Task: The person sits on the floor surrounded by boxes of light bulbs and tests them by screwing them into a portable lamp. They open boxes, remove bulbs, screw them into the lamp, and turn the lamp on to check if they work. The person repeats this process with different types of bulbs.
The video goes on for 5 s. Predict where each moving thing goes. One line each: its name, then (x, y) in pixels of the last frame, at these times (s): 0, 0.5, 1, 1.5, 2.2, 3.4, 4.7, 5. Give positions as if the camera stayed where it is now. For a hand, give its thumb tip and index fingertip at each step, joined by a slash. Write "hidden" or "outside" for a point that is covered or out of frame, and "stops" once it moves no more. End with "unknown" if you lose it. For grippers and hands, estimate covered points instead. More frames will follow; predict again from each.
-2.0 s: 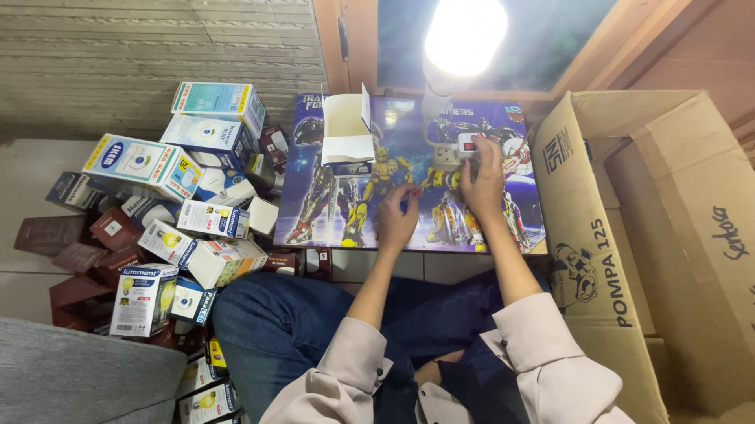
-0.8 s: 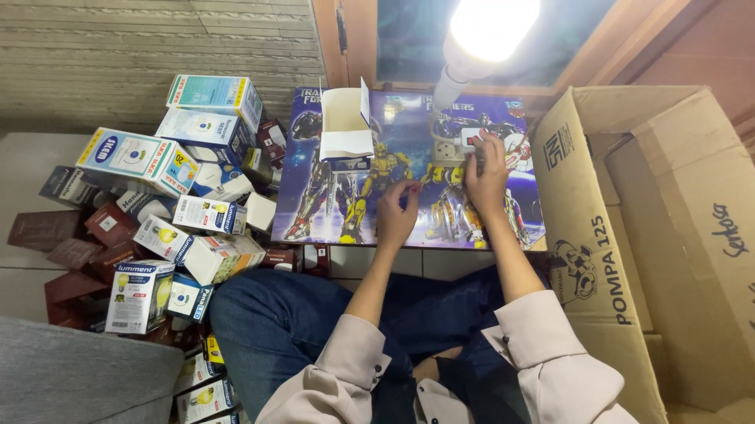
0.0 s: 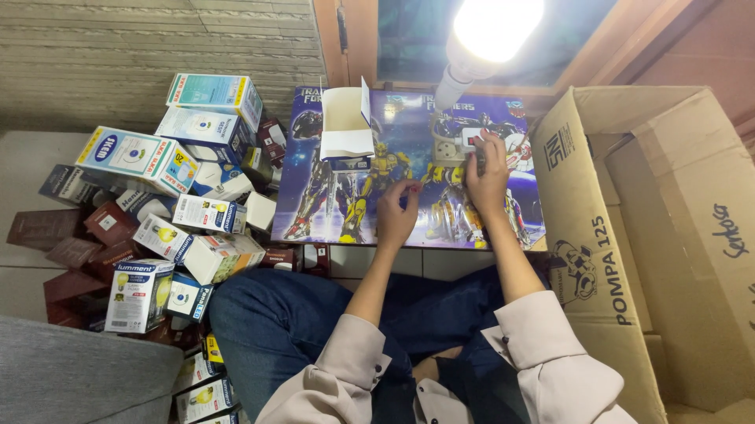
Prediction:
large white LED bulb: (493, 29) (493, 29) (493, 29) (493, 29) (493, 29) (449, 33) (443, 30) (435, 37)
white gooseneck lamp socket: (448, 91) (448, 91) (448, 91) (448, 91) (448, 91) (426, 122) (419, 126) (418, 125)
left hand: (412, 189)/(422, 186) (413, 189)/(422, 186) (413, 189)/(421, 186) (414, 191)/(422, 187) (416, 191)/(424, 187) (436, 116)/(419, 83) (437, 113)/(418, 91) (430, 112)/(418, 87)
right hand: (471, 154)/(472, 141) (467, 153)/(473, 141) (467, 154)/(473, 142) (466, 152)/(472, 144) (462, 157)/(469, 143) (412, 50)/(503, 12) (412, 68)/(490, 17) (427, 78)/(492, 23)

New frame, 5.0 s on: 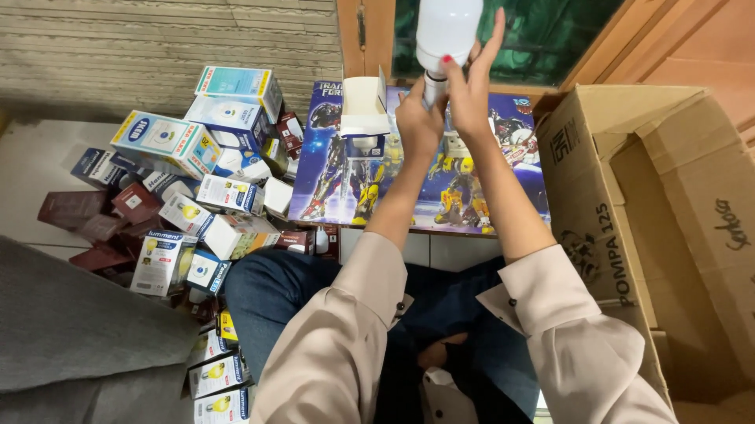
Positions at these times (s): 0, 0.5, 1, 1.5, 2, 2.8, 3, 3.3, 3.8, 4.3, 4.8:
large white LED bulb: (448, 32) (455, 32) (453, 31) (450, 33) (450, 31) (447, 33) (448, 33) (452, 31) (452, 32) (464, 29) (500, 84)
left hand: (442, 100)/(431, 77) (441, 97)/(436, 83) (445, 101)/(432, 76) (446, 100)/(433, 79) (447, 103)/(429, 77) (436, 89)/(440, 87) (439, 98)/(435, 82) (444, 104)/(433, 76) (449, 97)/(437, 77) (446, 101)/(435, 80) (449, 114)/(428, 79)
right hand: (440, 67)/(502, 14) (434, 70)/(500, 22) (452, 63)/(492, 31) (450, 67)/(494, 22) (443, 63)/(486, 20) (426, 71)/(487, 30) (429, 65)/(485, 27) (448, 72)/(492, 24) (464, 70)/(483, 15) (457, 55)/(495, 18) (489, 111)/(528, 84)

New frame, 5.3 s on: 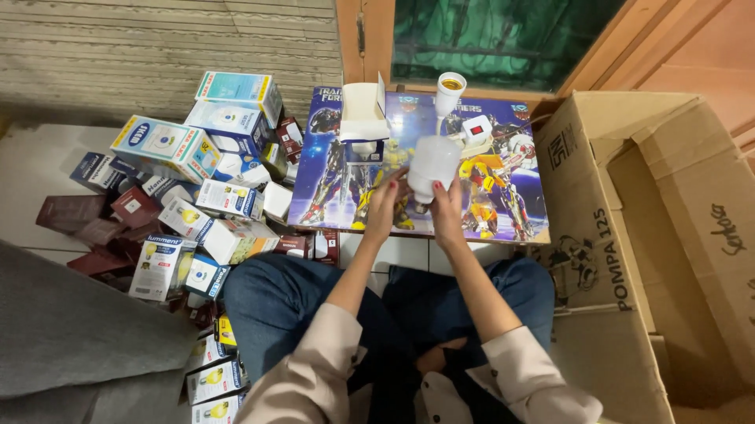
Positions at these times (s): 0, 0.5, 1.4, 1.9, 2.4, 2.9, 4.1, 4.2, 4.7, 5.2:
large white LED bulb: (433, 166) (423, 179) (419, 183) (421, 183) (420, 186) (422, 184) (431, 184) (432, 180) (476, 174) (481, 128)
blue and white bulb box: (365, 122) (365, 122) (365, 122) (365, 122) (365, 122) (365, 122) (352, 122) (358, 125) (392, 192) (435, 190)
left hand: (393, 177)/(408, 162) (415, 190)/(408, 175) (402, 185)/(405, 174) (412, 188)/(408, 172) (416, 191)/(410, 182) (420, 190)/(410, 172) (383, 132)/(313, 114) (380, 145)/(315, 124) (403, 189)/(366, 181) (447, 204)/(405, 176)
right hand: (437, 185)/(449, 163) (433, 196)/(437, 174) (442, 185)/(431, 170) (443, 188)/(433, 176) (438, 187)/(437, 170) (431, 193)/(435, 174) (444, 187)/(442, 172) (445, 186)/(442, 172) (490, 180)/(491, 169) (473, 175)/(492, 131)

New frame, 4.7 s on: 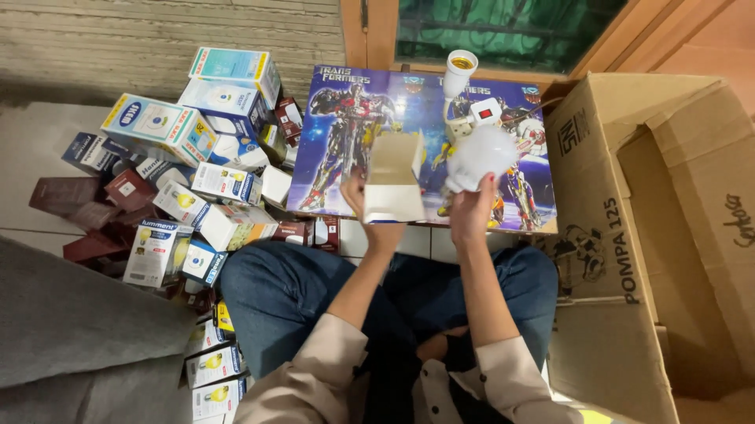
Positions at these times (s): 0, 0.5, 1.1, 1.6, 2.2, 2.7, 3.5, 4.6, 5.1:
large white LED bulb: (481, 158) (490, 109) (491, 98) (461, 115) (444, 132) (441, 141) (430, 140) (434, 145) hidden
blue and white bulb box: (393, 179) (438, 177) (449, 173) (442, 169) (444, 172) (447, 173) (445, 167) stops
left hand: (405, 174)/(366, 165) (450, 190)/(407, 160) (437, 150)/(433, 120) (405, 150)/(397, 130) (407, 154)/(419, 112) (420, 153)/(419, 123) (423, 158)/(402, 113) (437, 165)/(418, 115) (417, 167)/(440, 124)
right hand: (496, 165)/(498, 153) (480, 161)/(501, 112) (477, 150)/(479, 101) (458, 144)/(488, 89) (441, 165)/(457, 102) (429, 165)/(452, 122) (435, 168)/(443, 129) (502, 164)/(456, 135) (479, 155)/(449, 135)

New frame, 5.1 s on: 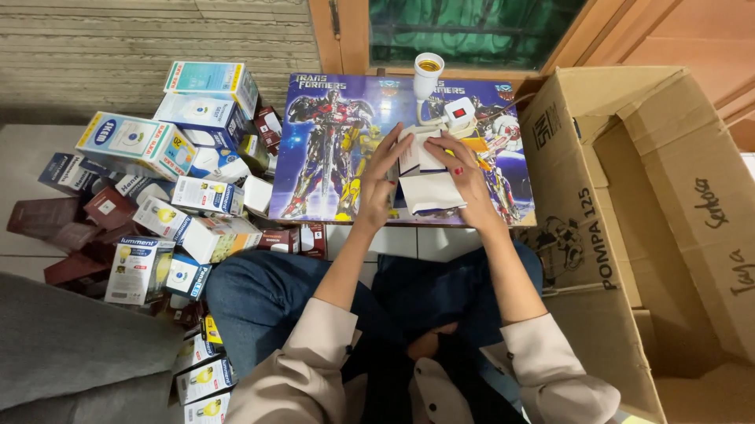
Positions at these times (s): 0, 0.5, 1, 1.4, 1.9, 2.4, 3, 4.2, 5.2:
left hand: (394, 177)/(413, 133) (412, 171)/(421, 151) (409, 151)/(386, 121) (402, 132)/(410, 128) (402, 134)/(408, 130) (402, 135)/(410, 129) (403, 137)/(408, 135) (404, 134)/(402, 136) (420, 127)/(416, 140)
right hand: (453, 162)/(424, 144) (447, 182)/(450, 135) (434, 131)/(426, 122) (431, 128)/(428, 127) (428, 128)/(426, 133) (418, 135)/(418, 137) (414, 136)/(416, 134) (414, 140)/(421, 137) (425, 139)/(428, 140)

